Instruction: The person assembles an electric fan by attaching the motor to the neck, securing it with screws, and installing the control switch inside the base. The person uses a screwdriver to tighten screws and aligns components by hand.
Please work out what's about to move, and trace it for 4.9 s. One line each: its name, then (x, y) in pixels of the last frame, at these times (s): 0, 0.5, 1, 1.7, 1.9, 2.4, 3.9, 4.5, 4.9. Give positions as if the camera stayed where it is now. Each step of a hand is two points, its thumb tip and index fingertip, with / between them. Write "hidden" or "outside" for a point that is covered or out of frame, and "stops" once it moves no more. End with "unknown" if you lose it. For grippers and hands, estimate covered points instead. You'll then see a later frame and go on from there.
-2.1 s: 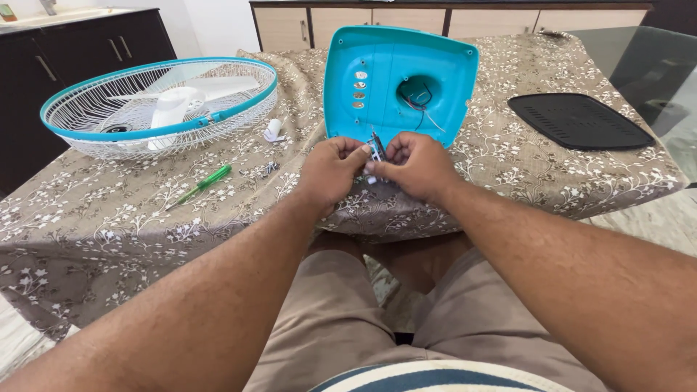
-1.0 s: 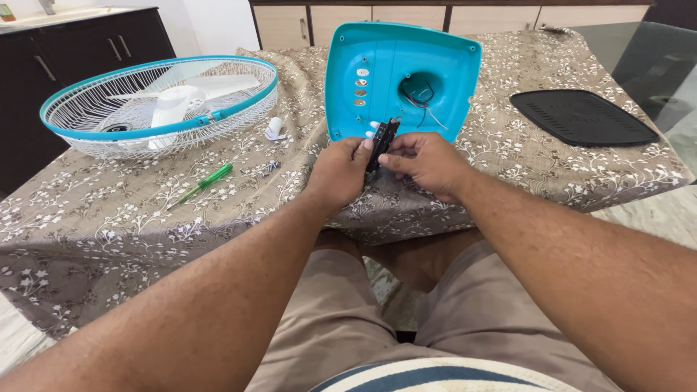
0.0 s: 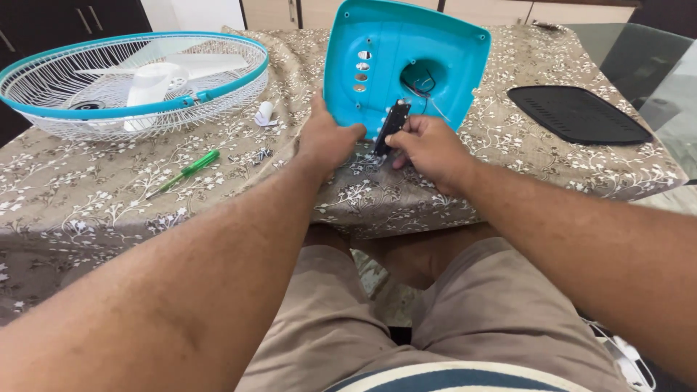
black push-button switch unit: (391, 127) (361, 79) (360, 72) stops
left hand: (357, 129)/(318, 91) (355, 120)/(322, 92) (354, 113)/(327, 103) (354, 113)/(321, 98) (353, 114)/(322, 99) (354, 113)/(325, 101) (250, 168)/(247, 165) (291, 140)/(287, 144) (339, 117)/(341, 125)
right hand: (388, 138)/(387, 140) (359, 93)/(369, 92) (358, 85)/(366, 86) (355, 82)/(365, 81) (356, 82)/(364, 83) (354, 99)/(377, 99) (337, 138)/(350, 142) (321, 146)/(337, 129) (341, 124)/(343, 119)

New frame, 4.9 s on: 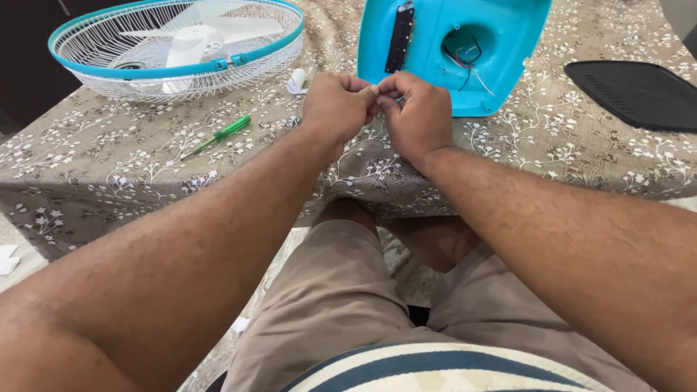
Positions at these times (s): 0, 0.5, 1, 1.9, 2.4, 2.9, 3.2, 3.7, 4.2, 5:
small silver screw: (376, 94) (387, 88) (396, 83) (394, 73) (395, 73) (396, 72) (395, 73) (395, 74) hidden hidden
left hand: (375, 89)/(377, 98) (394, 96)/(348, 46) (395, 86)/(356, 60) (391, 85)/(360, 58) (391, 86)/(360, 61) (391, 87)/(359, 63) (391, 88)/(358, 59) (389, 90)/(358, 59) (379, 92)/(357, 59) (383, 90)/(358, 60)
right hand: (377, 96)/(380, 91) (406, 90)/(408, 94) (401, 84)/(407, 86) (389, 81)/(391, 80) (388, 77)/(394, 77) (390, 75)/(394, 80) (390, 81)/(395, 79) (390, 83)/(394, 83) (431, 80)/(428, 73) (418, 115)/(416, 105)

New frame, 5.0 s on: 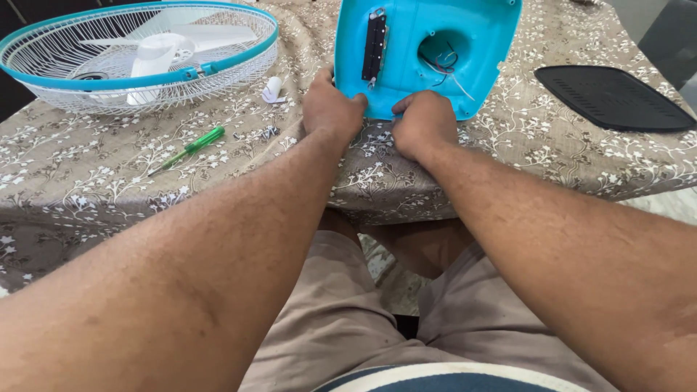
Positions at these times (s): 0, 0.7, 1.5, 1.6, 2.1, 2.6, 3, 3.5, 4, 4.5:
small silver screw: hidden hidden hidden hidden hidden hidden hidden (371, 94) (371, 80) (371, 78)
left hand: (360, 98)/(334, 68) (367, 97)/(337, 68) (380, 80)/(347, 37) (384, 69)/(348, 30) (382, 60)/(357, 49) (384, 59)/(356, 53) (362, 74)/(331, 48) (361, 96)/(325, 71) (362, 92)/(334, 81) (363, 91)/(333, 80)
right hand: (397, 122)/(395, 112) (400, 123)/(395, 113) (403, 106)/(405, 103) (401, 106)/(404, 104) (398, 109)/(399, 106) (395, 110)/(401, 105) (395, 108)/(398, 104) (373, 100)/(376, 95) (368, 86)/(369, 85) (366, 85)/(368, 86)

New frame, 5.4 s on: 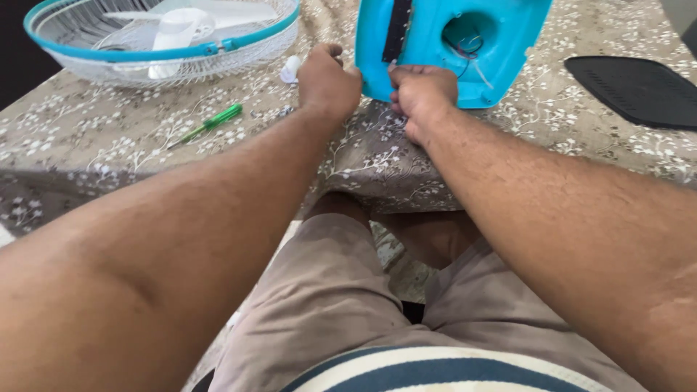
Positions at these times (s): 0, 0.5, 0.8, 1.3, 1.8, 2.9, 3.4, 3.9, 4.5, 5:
green-handled screwdriver: (207, 126) (205, 133) (252, 102) (393, 119) (397, 126) (397, 126) (402, 109) (408, 91) (410, 88) (407, 83)
left hand: (357, 69)/(336, 48) (228, 132)/(216, 130) (267, 113)/(266, 105) (371, 95)/(379, 87) (384, 74)/(357, 66) stops
right hand: (389, 67)/(393, 75) (387, 72)/(393, 84) (384, 72)/(393, 84) (387, 70)/(396, 80) (386, 71)/(395, 83) (393, 74)/(396, 78) (404, 115)/(415, 121) (410, 98)/(411, 104) (411, 93)/(415, 105) (409, 77)/(409, 89)

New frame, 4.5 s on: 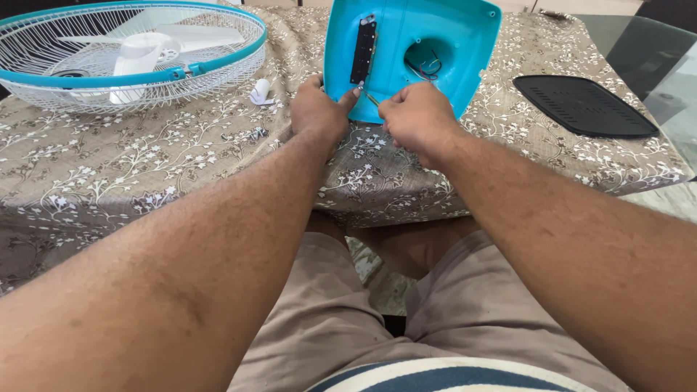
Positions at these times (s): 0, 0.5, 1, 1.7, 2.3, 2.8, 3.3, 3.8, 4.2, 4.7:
green-handled screwdriver: (380, 106) (376, 101) (372, 110) (369, 122) (369, 116) (368, 128) (366, 127) (367, 121) (367, 120) (368, 109)
right hand: (381, 110)/(385, 122) (378, 95)/(379, 107) (371, 102)/(366, 106) (364, 104)/(360, 114) (367, 101)/(357, 104) (362, 114)/(355, 125) (363, 114)/(353, 124) (368, 110)/(355, 116) (370, 114)/(359, 116) (371, 110)/(361, 104)

